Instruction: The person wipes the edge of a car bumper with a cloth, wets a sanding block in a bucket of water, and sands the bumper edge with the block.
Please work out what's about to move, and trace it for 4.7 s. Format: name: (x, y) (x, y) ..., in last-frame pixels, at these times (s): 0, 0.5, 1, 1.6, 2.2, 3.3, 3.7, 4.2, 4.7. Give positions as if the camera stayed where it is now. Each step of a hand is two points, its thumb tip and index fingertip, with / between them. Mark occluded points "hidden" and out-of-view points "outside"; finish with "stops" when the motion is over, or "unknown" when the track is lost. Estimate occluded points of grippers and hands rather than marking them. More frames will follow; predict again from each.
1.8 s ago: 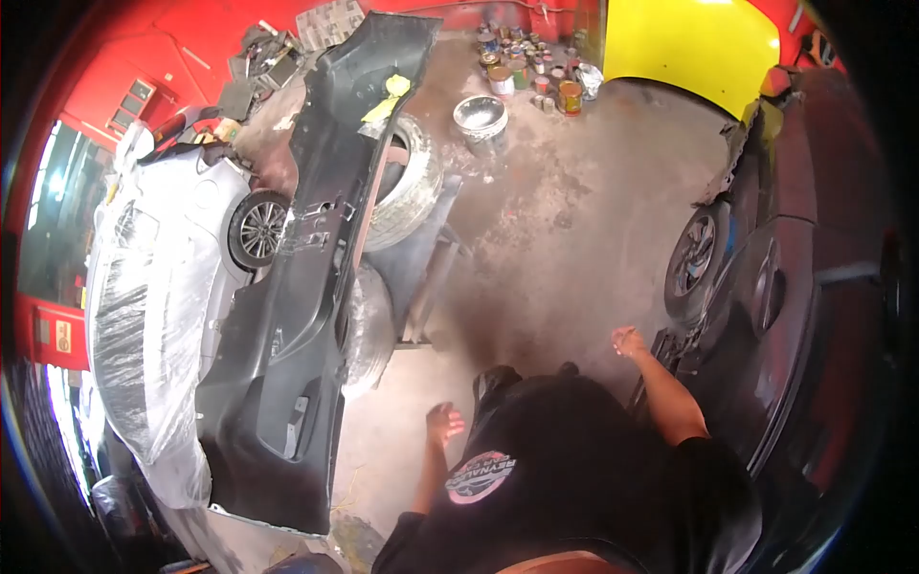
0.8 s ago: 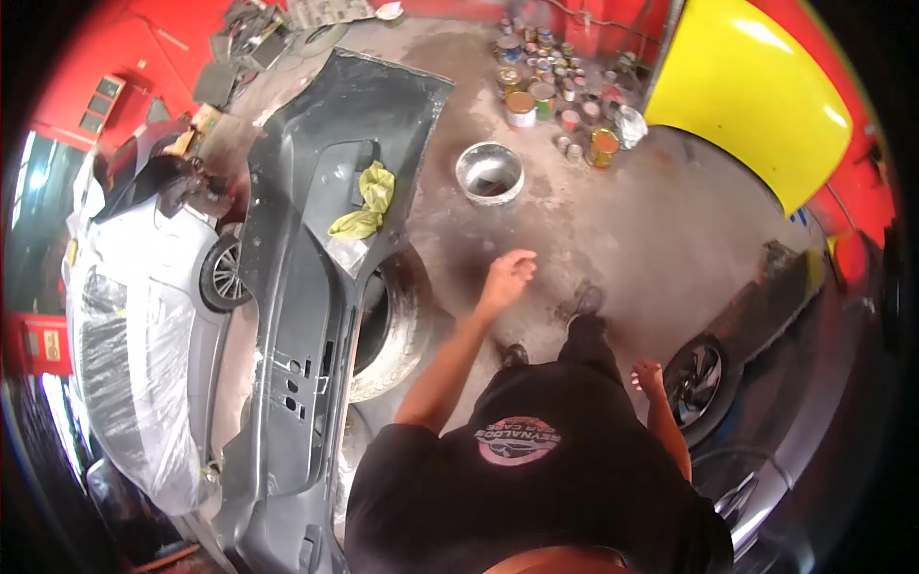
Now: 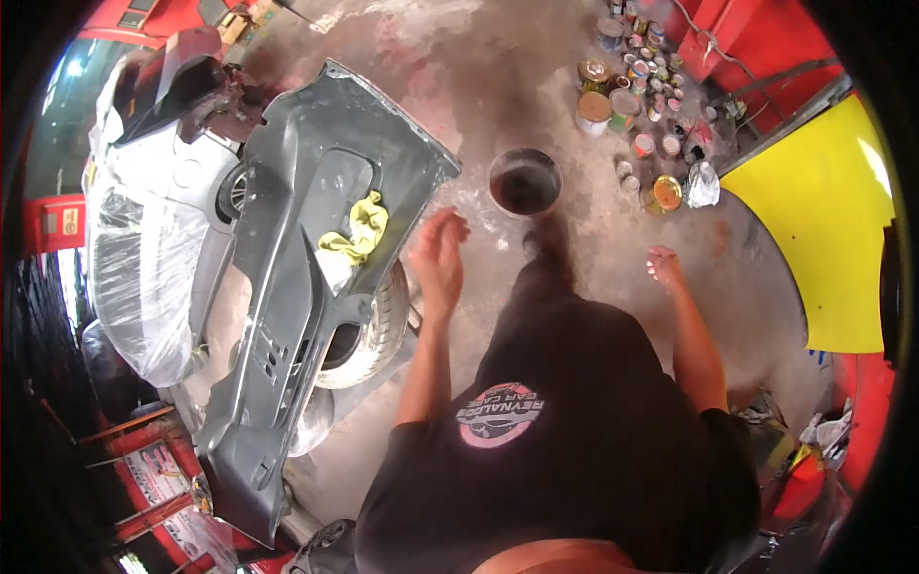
square sheet of sandpaper: (335, 270) (335, 270) (335, 270) (335, 270) (335, 270) (335, 270) (335, 270) (323, 261) (304, 278)
left hand: (453, 217)/(455, 206) (381, 119)/(382, 114) (422, 105)/(402, 115) (433, 148)/(414, 158) (454, 159)/(440, 163) (379, 210)/(375, 204) (355, 227)/(346, 227) (341, 263)/(322, 273) (304, 287)/(303, 290)
right hand: (651, 252)/(647, 250) (638, 184)/(636, 190) (529, 100)/(522, 103) (479, 93)/(452, 97) (458, 127)/(415, 107) (567, 119)/(561, 119) (564, 130)/(558, 128) (555, 119)/(550, 115) (576, 124)/(572, 121)

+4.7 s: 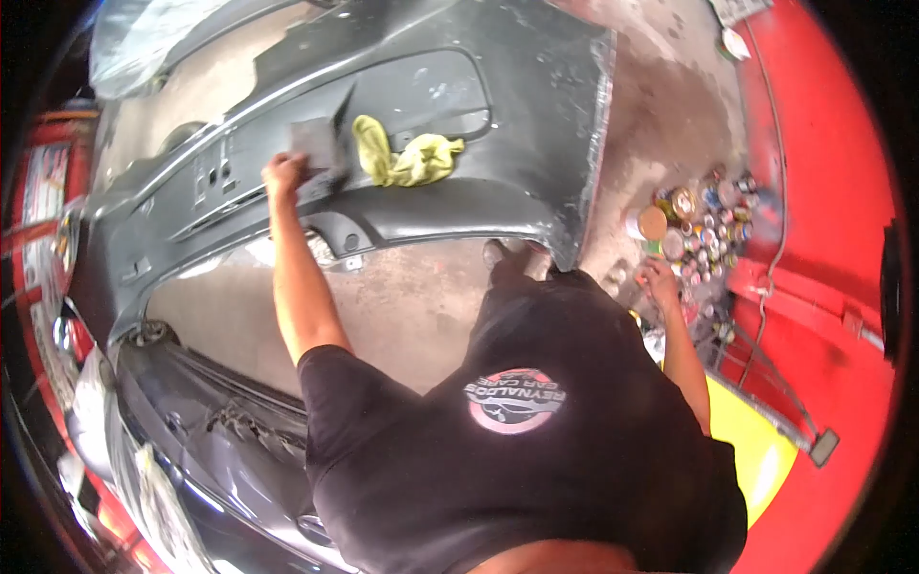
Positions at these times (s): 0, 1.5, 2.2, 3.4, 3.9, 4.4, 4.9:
square sheet of sandpaper: (313, 145) hidden hidden (285, 149) stops
sanding block: hidden (539, 214) (572, 210) (666, 209) (680, 259) (662, 209) (634, 208)
left hand: (305, 152)/(300, 151) (539, 221)/(532, 222) (554, 220)/(552, 220) (674, 240)/(668, 207) (681, 262)/(673, 245) (604, 155)/(587, 152) (612, 133)/(599, 143)
right hand: (645, 266)/(644, 257) (550, 213)/(558, 203) (595, 209)/(590, 204) (690, 214)/(662, 197) (687, 276)/(675, 243) (674, 205)/(663, 175) (644, 203)/(630, 175)

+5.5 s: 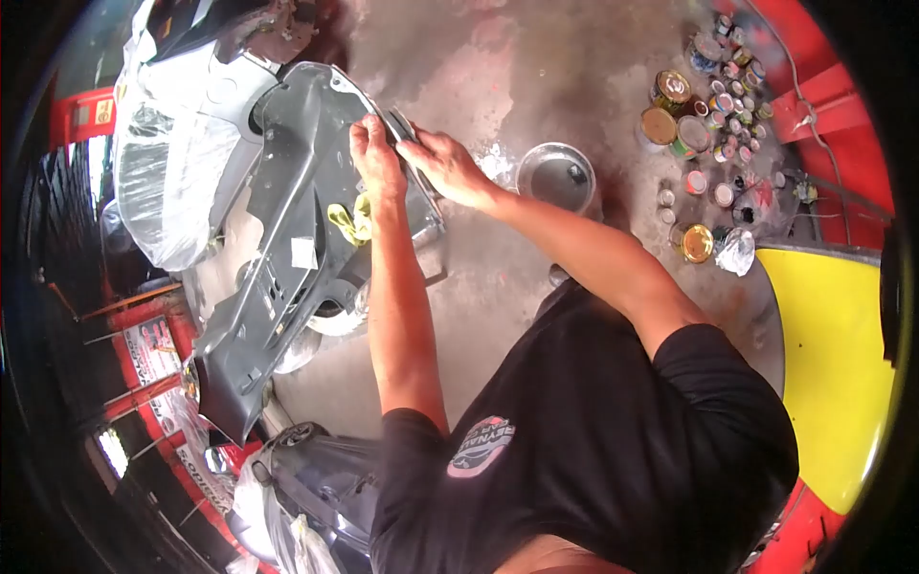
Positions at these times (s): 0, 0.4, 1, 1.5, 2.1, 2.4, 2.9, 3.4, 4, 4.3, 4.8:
sanding block: (411, 148) (372, 94) (362, 83) (362, 76) (359, 78) (373, 98) (396, 155) (392, 118) (406, 140) (389, 114) (383, 112)
left hand: (373, 112)/(381, 115) (363, 114)/(372, 107) (353, 95)/(356, 87) (354, 88)/(347, 71) (376, 139)/(360, 129) (455, 195)/(406, 169) (446, 204)/(422, 179) (436, 203)/(413, 179) (452, 203)/(416, 153) (444, 214)/(412, 159) (442, 198)/(420, 168)
right hand: (408, 154)/(399, 138) (373, 104)/(370, 101) (365, 85)/(354, 81) (366, 89)/(363, 86) (356, 82)/(355, 76) (366, 105)/(364, 79) (406, 183)/(382, 154) (391, 132)/(383, 104) (405, 155)/(400, 143) (390, 130)/(384, 130) (386, 124)/(385, 129)

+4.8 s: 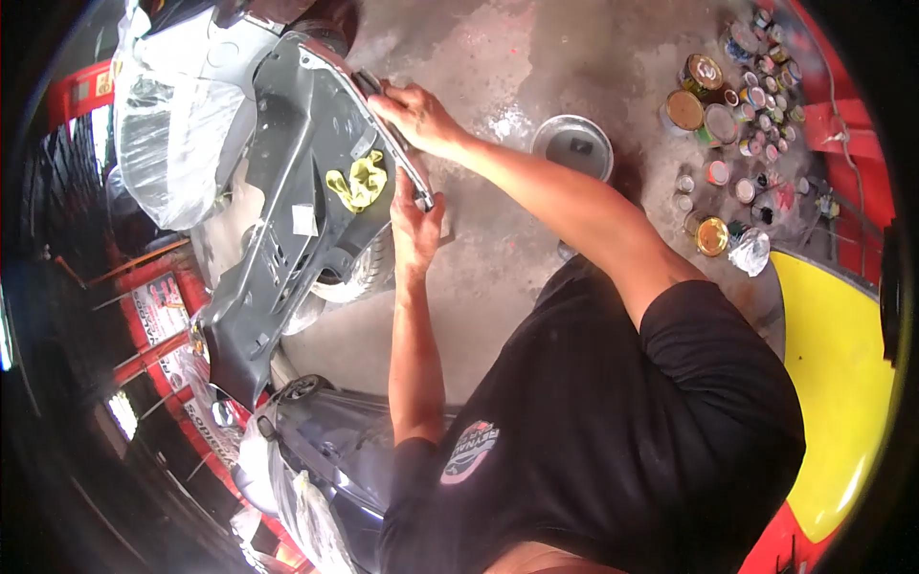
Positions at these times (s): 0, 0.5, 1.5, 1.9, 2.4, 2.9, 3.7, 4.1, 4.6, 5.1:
sanding block: (376, 98) (403, 149) (372, 90) (359, 79) (378, 106) (405, 147) (396, 136) (379, 110) (344, 66) (360, 70)
left hand: (441, 192)/(418, 158) (430, 191)/(411, 148) (429, 194)/(415, 156) (435, 200)/(420, 165) (433, 200)/(410, 156) (433, 196)/(409, 156) (436, 195)/(405, 148) (436, 188)/(411, 146) (431, 185)/(406, 145) (431, 183)/(404, 139)
right hand: (378, 112)/(379, 115) (398, 150)/(395, 145) (373, 105)/(371, 104) (365, 92)/(361, 96) (383, 118)/(382, 118) (395, 150)/(389, 137) (388, 137)/(381, 123) (371, 116)/(369, 112) (345, 81)/(344, 81) (363, 85)/(371, 94)

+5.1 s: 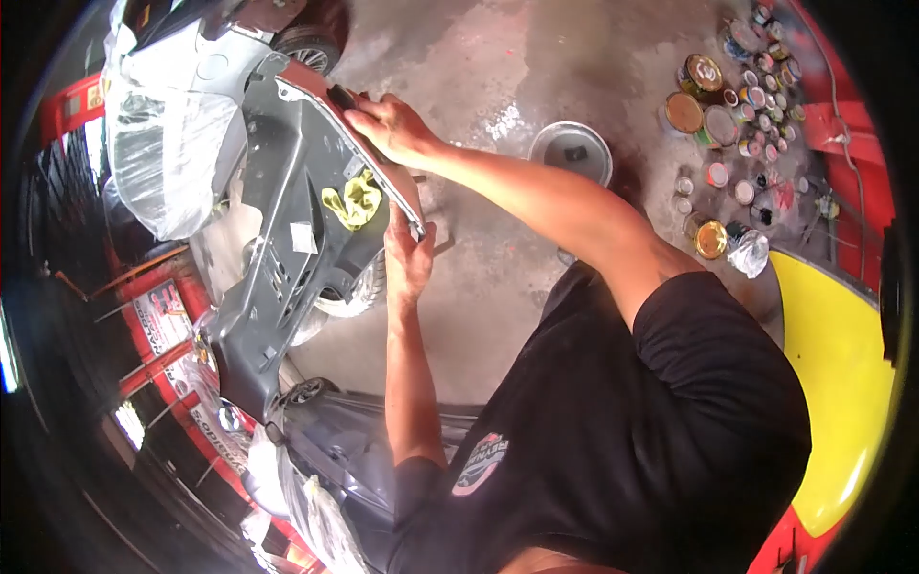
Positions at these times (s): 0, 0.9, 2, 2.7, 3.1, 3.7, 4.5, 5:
sanding block: (350, 108) (389, 170) (358, 127) (316, 82) (318, 79) (369, 144) (356, 137) (352, 119)
left hand: (429, 224)/(401, 179) (431, 219)/(413, 185) (431, 227)/(405, 181) (432, 229)/(406, 183) (433, 223)/(405, 183) (431, 211)/(403, 173) (423, 206)/(396, 168) (424, 213)/(394, 169)
right hand: (355, 125)/(363, 130) (389, 172)/(382, 160) (362, 146)/(360, 140) (323, 95)/(324, 92) (325, 100)/(324, 97) (367, 143)/(359, 126) (352, 137)/(351, 131) (348, 125)/(356, 130)

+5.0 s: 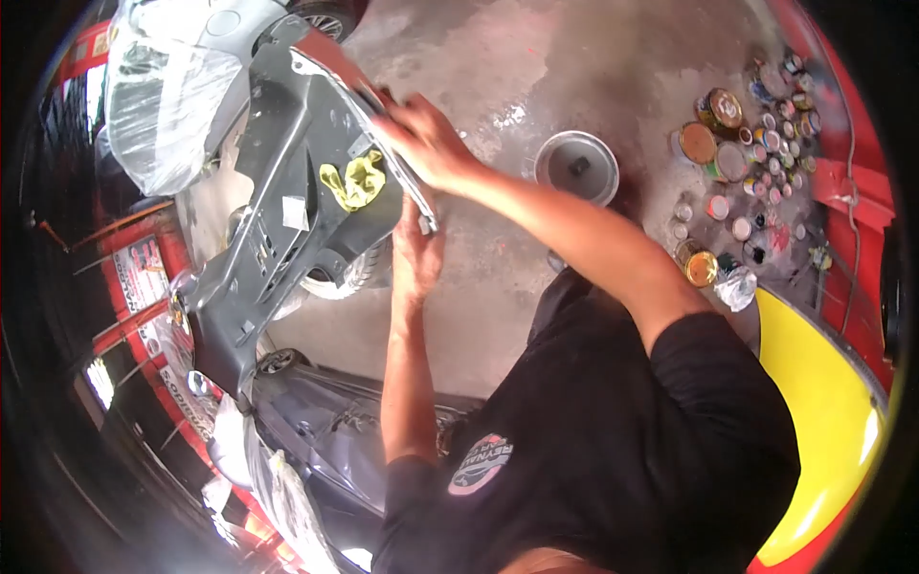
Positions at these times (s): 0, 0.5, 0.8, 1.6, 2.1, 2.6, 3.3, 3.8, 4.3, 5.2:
sanding block: (379, 110) (384, 103) (394, 122) (394, 106) (385, 96) (402, 148) (352, 60) (396, 141) (397, 130) (370, 70)
left hand: (439, 220)/(414, 170) (441, 218)/(432, 182) (444, 219)/(431, 179) (448, 221)/(431, 175) (438, 210)/(422, 167) (438, 214)/(422, 173) (440, 210)/(416, 162) (434, 201)/(415, 157) (441, 202)/(426, 162) (433, 185)/(412, 148)
right hand: (375, 118)/(380, 122) (394, 121)/(391, 117) (398, 144)/(393, 133) (400, 127)/(393, 115) (394, 121)/(387, 109) (404, 158)/(399, 147) (359, 85)/(355, 77) (398, 137)/(391, 129) (396, 142)/(393, 128) (381, 92)/(381, 95)

